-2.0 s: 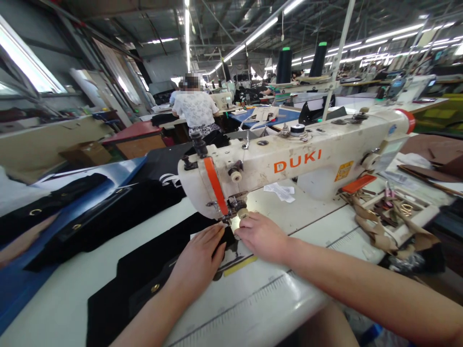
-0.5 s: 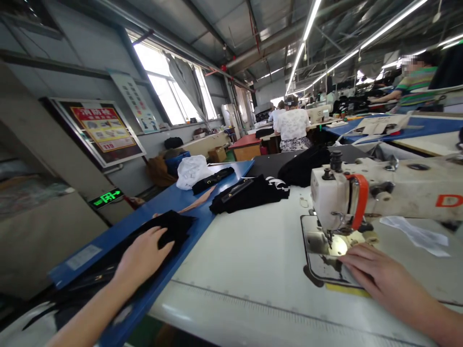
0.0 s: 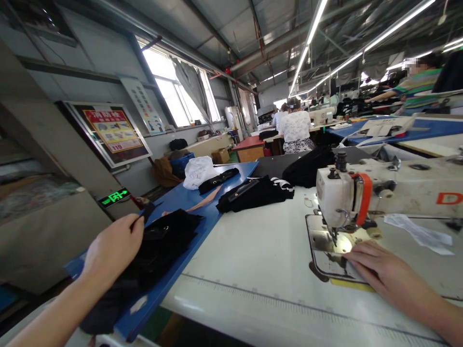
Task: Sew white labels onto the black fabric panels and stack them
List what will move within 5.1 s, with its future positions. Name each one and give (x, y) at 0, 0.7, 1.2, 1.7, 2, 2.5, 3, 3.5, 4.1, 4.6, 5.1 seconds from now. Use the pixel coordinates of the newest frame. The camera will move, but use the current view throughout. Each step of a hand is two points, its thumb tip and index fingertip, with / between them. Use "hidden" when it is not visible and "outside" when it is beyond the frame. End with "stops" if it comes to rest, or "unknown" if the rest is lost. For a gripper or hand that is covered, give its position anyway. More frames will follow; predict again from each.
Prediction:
black fabric panel: (134, 249) (290, 251) (292, 240) (293, 237) (311, 239) (306, 242) (298, 240) (299, 237) (294, 239) (293, 237) (294, 233)
white label: hidden hidden hidden (430, 219) (417, 244) (322, 241) (317, 240) (324, 240) (315, 240) (316, 236) (318, 234)
left hand: (146, 219)/(147, 228) (309, 252)/(310, 246) (313, 263)/(317, 244) (314, 263)/(317, 244) (319, 266)/(325, 243) (316, 244)/(319, 243) (318, 246)/(330, 250) (330, 248)/(337, 251) (329, 252)/(335, 250) (331, 253)/(336, 243) (331, 250)/(337, 240)
right hand: (352, 262)/(341, 261) (353, 251)/(347, 258) (428, 235)/(426, 238) (444, 229)/(437, 237) (428, 248)/(420, 253) (352, 263)/(340, 258) (344, 277)/(334, 272) (346, 279)/(333, 271) (344, 255)/(339, 255) (343, 249)/(341, 251) (344, 247)/(342, 249)

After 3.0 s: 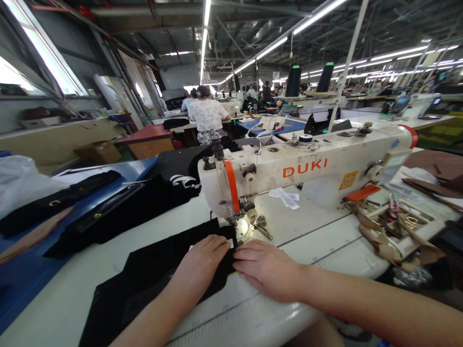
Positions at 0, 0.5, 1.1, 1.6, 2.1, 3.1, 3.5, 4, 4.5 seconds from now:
black fabric panel: (163, 278) (163, 273) (162, 275) (167, 269) (170, 262) (172, 262) (173, 259) (109, 316) (106, 276)
white label: (216, 245) (222, 241) (214, 245) (217, 239) (219, 236) (218, 234) (217, 230) (181, 268) hidden
left hand: (218, 250)/(230, 248) (228, 248)/(236, 246) (227, 253)/(234, 245) (230, 252)/(236, 237) (231, 248)/(237, 234) (231, 246)/(236, 234) (229, 243)/(232, 230) (127, 330)/(149, 291) unknown
right hand: (239, 274)/(233, 272) (241, 274)/(232, 270) (240, 248)/(238, 249) (241, 241)/(241, 243) (242, 239)/(242, 240) (242, 240)/(242, 242) (245, 239)/(246, 243) (246, 245)/(242, 249) (247, 245)/(242, 250)

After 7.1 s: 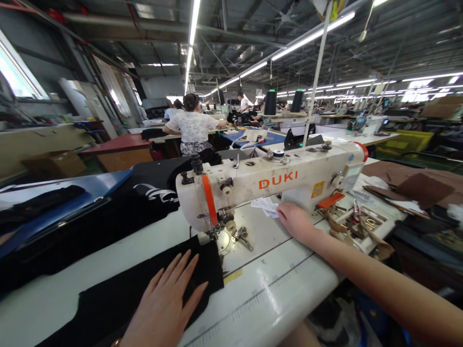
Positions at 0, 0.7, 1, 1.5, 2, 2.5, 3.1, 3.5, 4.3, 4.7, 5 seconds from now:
black fabric panel: (141, 297) (139, 297) (120, 320) (115, 331) (120, 321) (125, 314) (125, 315) (130, 306) (144, 290) (140, 292) (141, 286)
white label: hidden (271, 205) (256, 224) (202, 284) (199, 264) (196, 262) (195, 264) (196, 261) (204, 252) (200, 252) (201, 246)
left hand: (201, 286)/(196, 257) (200, 286)/(196, 257) (213, 286)/(216, 258) (193, 284)/(201, 286) (203, 265)/(209, 270) (202, 266)/(210, 266) (200, 272)/(211, 265) (208, 280)/(214, 258) (213, 269)/(218, 249) (213, 270)/(219, 250) (212, 263)/(216, 244)
right hand: (279, 213)/(278, 217) (280, 209)/(276, 211) (272, 218)/(272, 221) (229, 273)/(226, 279) (218, 294)/(211, 290) (219, 291)/(211, 289) (217, 270)/(216, 268) (219, 262)/(219, 263) (223, 253)/(224, 255) stops

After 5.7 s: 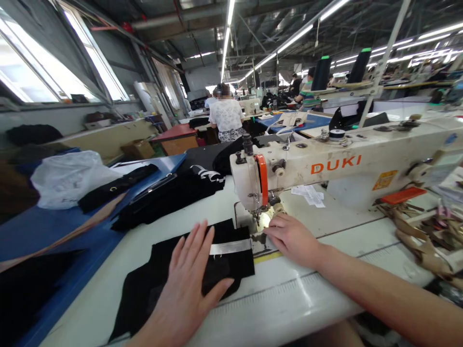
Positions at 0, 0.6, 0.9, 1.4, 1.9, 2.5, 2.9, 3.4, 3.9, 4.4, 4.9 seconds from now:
black fabric panel: (181, 278) (123, 180) (155, 198) stops
black fabric panel: (29, 294) (29, 294) (29, 294) outside outside (199, 259) (202, 253) (203, 253) (205, 258) (197, 273) (199, 259)
white label: (230, 248) (149, 148) hidden hidden hidden hidden hidden hidden hidden hidden hidden
white label: hidden hidden hidden hidden hidden hidden hidden (313, 193) (313, 194) (247, 261) (245, 235)
left hand: (226, 281)/(220, 238) (134, 177)/(140, 175) (158, 218)/(150, 202) outside (137, 280)/(150, 268) (249, 257)/(248, 249) (253, 265)/(249, 252) (252, 264)/(248, 256) (250, 269)/(248, 252) (239, 263)/(244, 256) (242, 242)/(250, 240)
right hand: (270, 236)/(267, 240) (270, 238)/(264, 243) (271, 241)/(264, 244) (271, 244)/(264, 244) (270, 239)/(263, 243) (321, 203)/(320, 203) (325, 198)/(323, 202) (324, 198)/(319, 195) (318, 195)/(315, 200) (263, 255)/(260, 257) (261, 259)/(259, 258)

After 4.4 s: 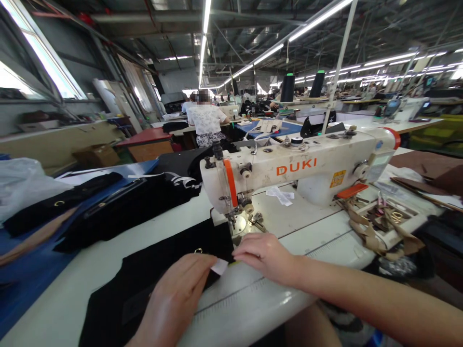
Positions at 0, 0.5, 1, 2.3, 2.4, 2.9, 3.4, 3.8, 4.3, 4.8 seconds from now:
black fabric panel: (156, 281) (164, 270) (168, 264) (175, 255) (176, 254) (177, 251) (177, 251) (175, 249) (123, 305) (99, 196)
white label: (219, 266) (220, 241) (214, 241) (218, 232) (218, 231) (218, 231) (218, 230) (216, 226) (185, 267) (134, 175)
left hand: (210, 270)/(217, 261) (216, 248)/(225, 246) (221, 245)/(229, 246) (231, 246)/(235, 231) (231, 245)/(235, 230) (232, 246)/(235, 230) (232, 244)/(236, 228) (229, 241)/(231, 226) (145, 328)/(162, 286) (137, 209)/(136, 200)
right hand: (235, 258)/(233, 261) (235, 263)/(234, 263) (235, 261)/(233, 262) (239, 233)/(241, 236) (239, 232)/(241, 234) (241, 233)/(243, 236) (241, 236)/(242, 238) (243, 235)/(245, 238) (243, 238)/(242, 244) (244, 238)/(239, 245)

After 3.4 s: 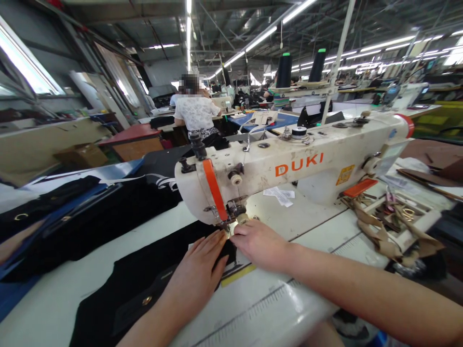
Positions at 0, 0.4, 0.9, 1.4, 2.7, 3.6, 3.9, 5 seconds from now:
black fabric panel: (152, 281) (151, 277) outside (43, 216) (64, 232) stops
white label: (208, 241) (207, 236) (171, 289) (97, 182) hidden hidden hidden hidden
left hand: (226, 257)/(230, 236) (222, 253)/(224, 234) outside/(140, 318) (104, 226)/(104, 213) unknown
right hand: (236, 246)/(238, 247) (238, 244)/(241, 248) (238, 250)/(237, 256) (239, 250)/(234, 258) (240, 265)/(234, 263) outside/(105, 334) outside (176, 281)/(166, 304)

